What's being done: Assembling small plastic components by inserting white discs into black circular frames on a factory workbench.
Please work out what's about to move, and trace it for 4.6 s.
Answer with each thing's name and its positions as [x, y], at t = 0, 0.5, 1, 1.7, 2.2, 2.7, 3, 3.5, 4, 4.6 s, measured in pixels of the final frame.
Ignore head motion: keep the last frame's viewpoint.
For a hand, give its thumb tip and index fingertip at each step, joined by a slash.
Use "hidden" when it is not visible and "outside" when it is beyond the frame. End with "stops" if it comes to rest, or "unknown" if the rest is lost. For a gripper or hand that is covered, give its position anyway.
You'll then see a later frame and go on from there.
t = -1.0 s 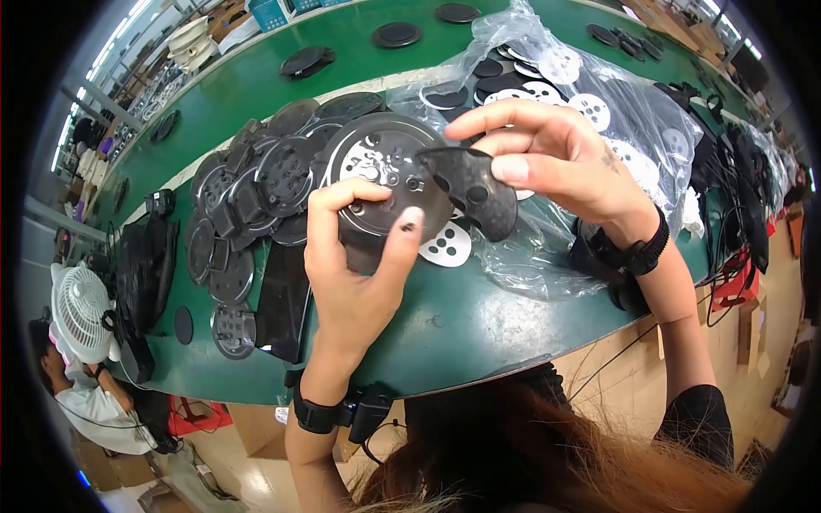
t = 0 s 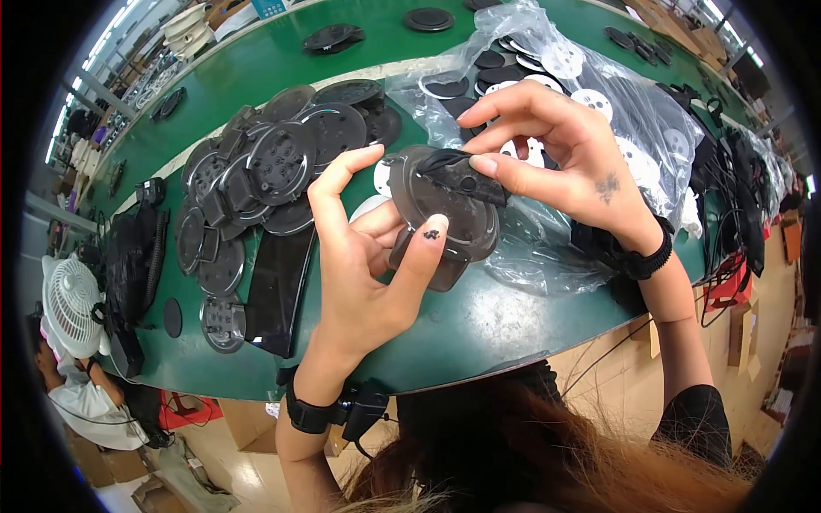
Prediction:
dark round plastic frame: [444, 212] [448, 218] [451, 224] [442, 218] [419, 179] [418, 206] [415, 133] outside stops
black rubber disc pad: [459, 176] [456, 182] [461, 189] [452, 185] [420, 170] [422, 205] [417, 126] outside stops
dark round plastic frame: [281, 163] [281, 163] [281, 163] [281, 163] [281, 163] [281, 163] [281, 163] [281, 163] [259, 158] [354, 178]
left hand: [436, 226]/[372, 149] [443, 230]/[380, 152] [453, 240]/[393, 159] [451, 241]/[387, 159] [401, 222]/[344, 145] [418, 239]/[351, 140] [354, 190]/[356, 154] [359, 193]/[344, 156] [290, 172]/[275, 144] [288, 168]/[312, 138]
right hand: [491, 168]/[475, 122] [491, 180]/[476, 138] [490, 181]/[476, 139] [484, 204]/[469, 155] [468, 278]/[415, 155] [486, 167]/[449, 130] [456, 97]/[473, 129] [513, 162]/[500, 124] [494, 181]/[491, 142] [502, 205]/[491, 160]

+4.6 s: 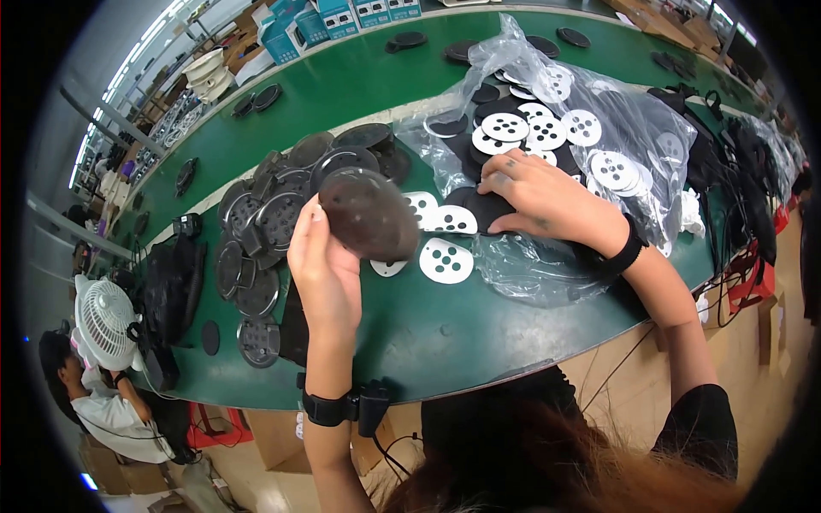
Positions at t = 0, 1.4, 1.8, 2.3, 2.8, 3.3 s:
dark round plastic frame: [368, 215] [401, 331] [410, 328] [417, 344] [423, 341] [431, 340]
black disc pad with white backing: [478, 209] [470, 201] [446, 230] [467, 236] [452, 223] [450, 228]
left hand: [314, 209]/[332, 184] [430, 239]/[453, 235] [428, 250]/[437, 254] [446, 270]/[459, 268] [440, 259]/[448, 293] [446, 269]/[460, 277]
right hand: [502, 229]/[489, 190] [505, 211]/[507, 205] [492, 241]/[482, 226] [480, 228]/[476, 200] [478, 259]/[477, 235] [479, 260]/[476, 243]

